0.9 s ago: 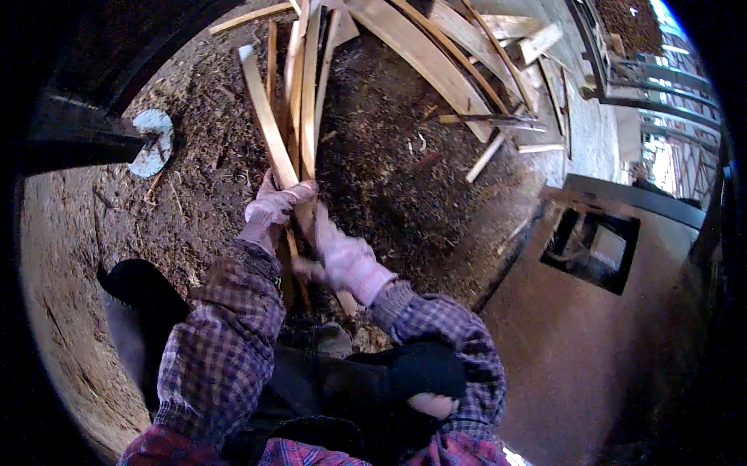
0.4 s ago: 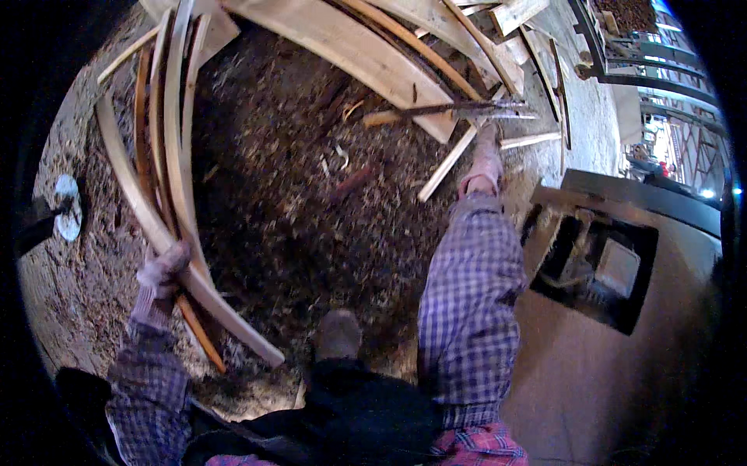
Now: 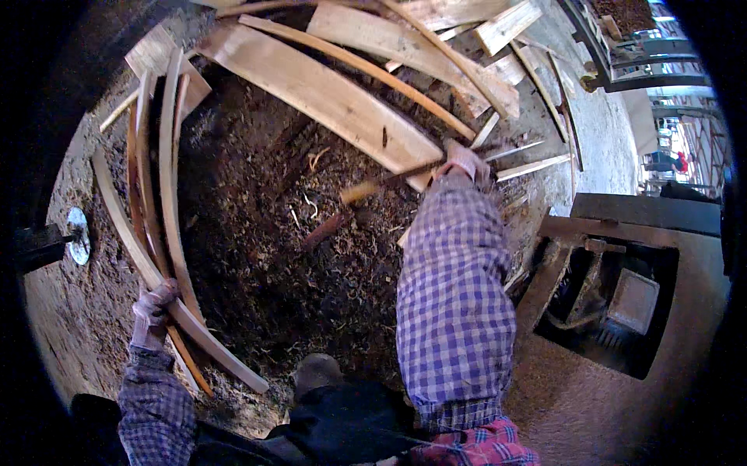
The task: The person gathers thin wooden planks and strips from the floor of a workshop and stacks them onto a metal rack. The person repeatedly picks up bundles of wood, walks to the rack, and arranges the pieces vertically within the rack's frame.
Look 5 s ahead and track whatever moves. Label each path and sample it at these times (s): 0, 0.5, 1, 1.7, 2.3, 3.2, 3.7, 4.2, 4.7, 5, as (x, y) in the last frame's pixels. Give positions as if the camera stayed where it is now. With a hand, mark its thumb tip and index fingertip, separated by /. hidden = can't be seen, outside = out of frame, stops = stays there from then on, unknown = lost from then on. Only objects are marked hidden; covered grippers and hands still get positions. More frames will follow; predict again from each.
bundle of long wooden strips: (149, 239) (163, 235) (154, 243) (166, 238) (162, 252) (173, 236) (187, 227) (173, 223) (170, 215) (182, 209)
thin bark-edged wood strips: (434, 168) (483, 286) (450, 185) (485, 290) (415, 87) (185, 216) hidden hidden hidden hidden
pale narrow wood strip: (483, 133) (483, 133) (483, 133) (482, 190) (402, 49) (178, 192) hidden hidden hidden hidden
long orange-brown wood strip: (364, 66) (364, 66) (364, 66) (364, 66) (346, 69) (163, 195) hidden hidden hidden hidden
thin orange stick with bark: (449, 52) (449, 52) (449, 52) (449, 52) (449, 52) (449, 52) (449, 52) (454, 99) (546, 139) (470, 198)
short pale wood stick: (533, 167) (533, 167) (533, 167) (533, 167) (533, 167) (533, 167) (533, 167) (533, 167) (541, 175) (492, 191)
left hand: (162, 278)/(169, 277) (172, 265)/(175, 263) (161, 271)/(166, 268) (181, 257)/(187, 254) (174, 278)/(180, 276) (185, 255)/(188, 246) (195, 265)/(187, 252) (177, 271)/(183, 271) (167, 271)/(174, 265) (178, 266)/(174, 253)
right hand: (434, 153)/(446, 150) (463, 259)/(490, 252) (423, 204)/(470, 184) (432, 302)/(447, 288) (424, 146)/(449, 123) (219, 306)/(256, 252) (415, 102)/(462, 67) (455, 145)/(469, 146) (508, 172)/(519, 179) (430, 268)/(444, 257)

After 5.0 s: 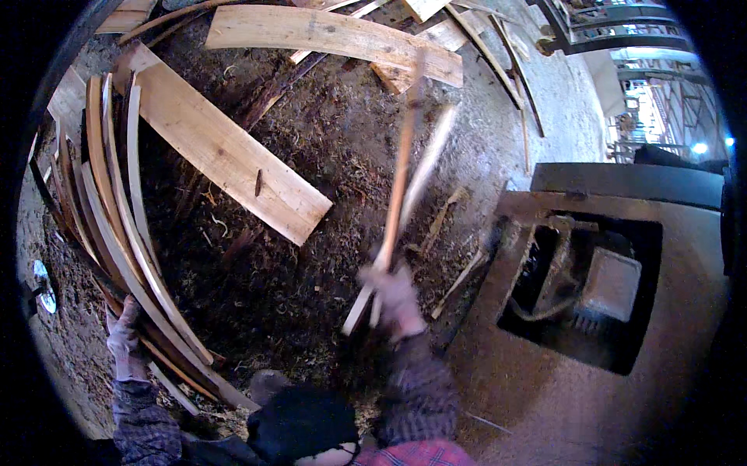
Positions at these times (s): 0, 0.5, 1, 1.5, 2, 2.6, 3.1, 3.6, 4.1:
bundle of long wooden strips: (119, 245) (147, 239) (127, 252) (107, 260) (121, 245) (123, 233) (123, 232) (100, 244) (93, 256)
thin orange stick with bark: (399, 186) (403, 261) (512, 171) (540, 75) (559, 101) (553, 135) (536, 191) (529, 63) (505, 70)
short pale wood stick: (425, 175) (415, 278) (506, 209) hidden hidden hidden (536, 231) (519, 83) (499, 88)
dark thin bark strip: (521, 73) (521, 73) (521, 73) (521, 73) (522, 71) (495, 64) stops
left hand: (125, 302)/(122, 289) (158, 290)/(140, 269) (135, 301)/(128, 282) (121, 316)/(123, 311) (130, 304)/(135, 297) (128, 302)/(133, 292) (130, 303)/(133, 291) (115, 314)/(125, 309) (113, 315)/(118, 310)
right hand: (365, 269)/(383, 252) (387, 360)/(412, 338) (501, 222)/(513, 208) (554, 121)/(558, 122) (579, 151)/(578, 143) (557, 177)/(562, 175) (529, 245)/(541, 221) (495, 123)/(520, 126) (486, 125)/(510, 117)

